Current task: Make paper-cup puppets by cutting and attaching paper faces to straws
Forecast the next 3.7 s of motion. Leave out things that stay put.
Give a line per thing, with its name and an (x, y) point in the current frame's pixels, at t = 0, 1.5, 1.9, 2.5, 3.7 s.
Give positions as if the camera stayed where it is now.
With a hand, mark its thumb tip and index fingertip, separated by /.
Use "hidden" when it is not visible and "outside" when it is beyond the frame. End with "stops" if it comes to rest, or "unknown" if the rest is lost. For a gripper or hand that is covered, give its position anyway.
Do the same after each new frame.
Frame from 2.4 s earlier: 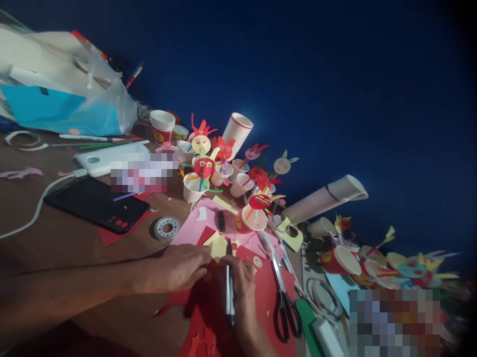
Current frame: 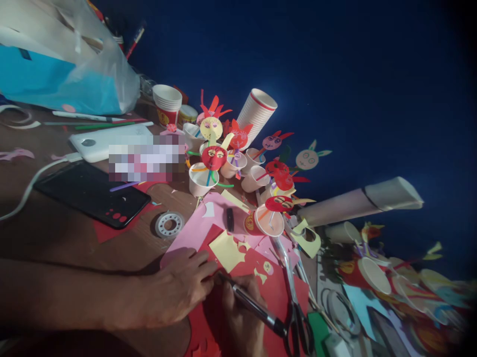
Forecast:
black and silver marker pen: (253, 303) hidden (252, 305) (254, 307) (254, 321)

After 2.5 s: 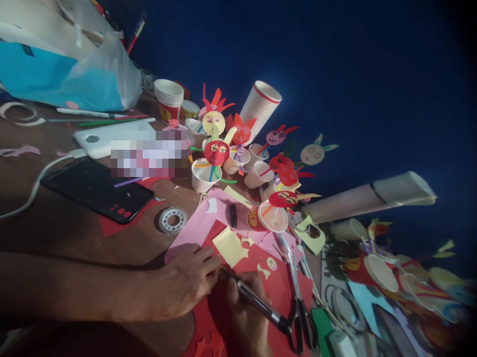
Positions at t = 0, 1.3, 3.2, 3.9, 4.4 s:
black and silver marker pen: (258, 301) (257, 315) hidden (260, 306) (261, 310)
right hand: (232, 275)/(234, 287) (237, 287)/(239, 284) unknown

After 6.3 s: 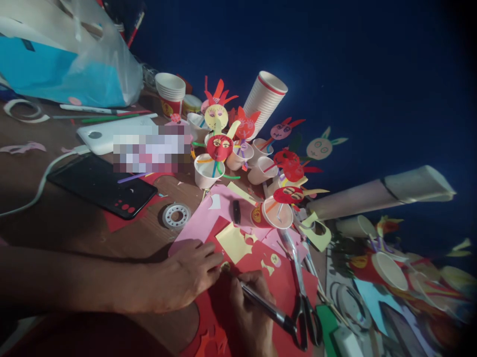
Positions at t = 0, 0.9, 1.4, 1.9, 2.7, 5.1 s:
black and silver marker pen: (263, 302) (270, 306) (266, 302) (262, 298) (268, 302) (296, 262)
left hand: (211, 284)/(220, 272) (210, 283)/(214, 278) (210, 283)/(215, 277) (210, 283)/(216, 277) (209, 284)/(217, 275) (227, 258)/(226, 264)

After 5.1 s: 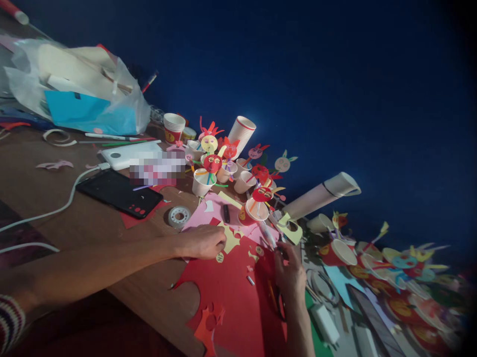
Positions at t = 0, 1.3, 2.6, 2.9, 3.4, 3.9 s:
black and silver marker pen: (275, 250) (265, 265) stops
small round yellow paper cutout: (220, 257) (220, 257) (219, 261) (219, 254) (219, 241) (219, 227)
left hand: (221, 246)/(221, 253) (221, 246)/(216, 250) (219, 261)/(216, 257) (217, 261)/(217, 257) (217, 260)/(217, 258) (228, 232)/(230, 232)
right hand: (278, 252)/(276, 245) (245, 257)/(238, 248) (227, 263)/(224, 260) (227, 263)/(223, 258) (226, 264)/(221, 263) (238, 258)/(232, 259)

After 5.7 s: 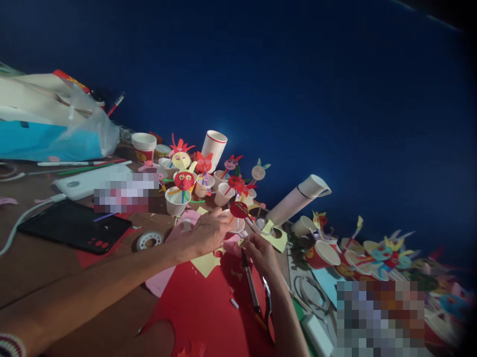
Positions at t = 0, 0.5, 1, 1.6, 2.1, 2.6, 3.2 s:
paper-cup puppet with round red face: hidden (234, 226) (226, 231) (224, 225) (224, 225) (219, 227) (213, 231)
thin white stick: (256, 231) (261, 238) (261, 241) (261, 244) (257, 246) (259, 245) (251, 245)
right hand: (245, 240)/(245, 247) (245, 237)/(243, 243) (238, 239)/(235, 244) (236, 242)/(235, 246) (231, 244)/(227, 247) (231, 245)/(228, 249) (240, 238)/(236, 244)

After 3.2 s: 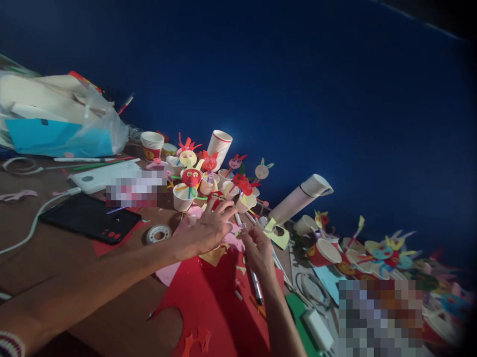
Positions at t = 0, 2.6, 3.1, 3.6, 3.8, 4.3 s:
small round yellow paper cutout: hidden (228, 237) (226, 236) (224, 234) (218, 230) (229, 239)
paper-cup puppet with round red face: (220, 224) (211, 219) stops
thin white stick: (256, 239) (252, 245) (251, 244) (248, 241) (273, 223) hidden
right hand: (245, 232)/(241, 238) (232, 235)/(231, 241) (230, 236)/(230, 240) (240, 228)/(236, 230) (272, 225)/(268, 222) (282, 204)/(270, 202)

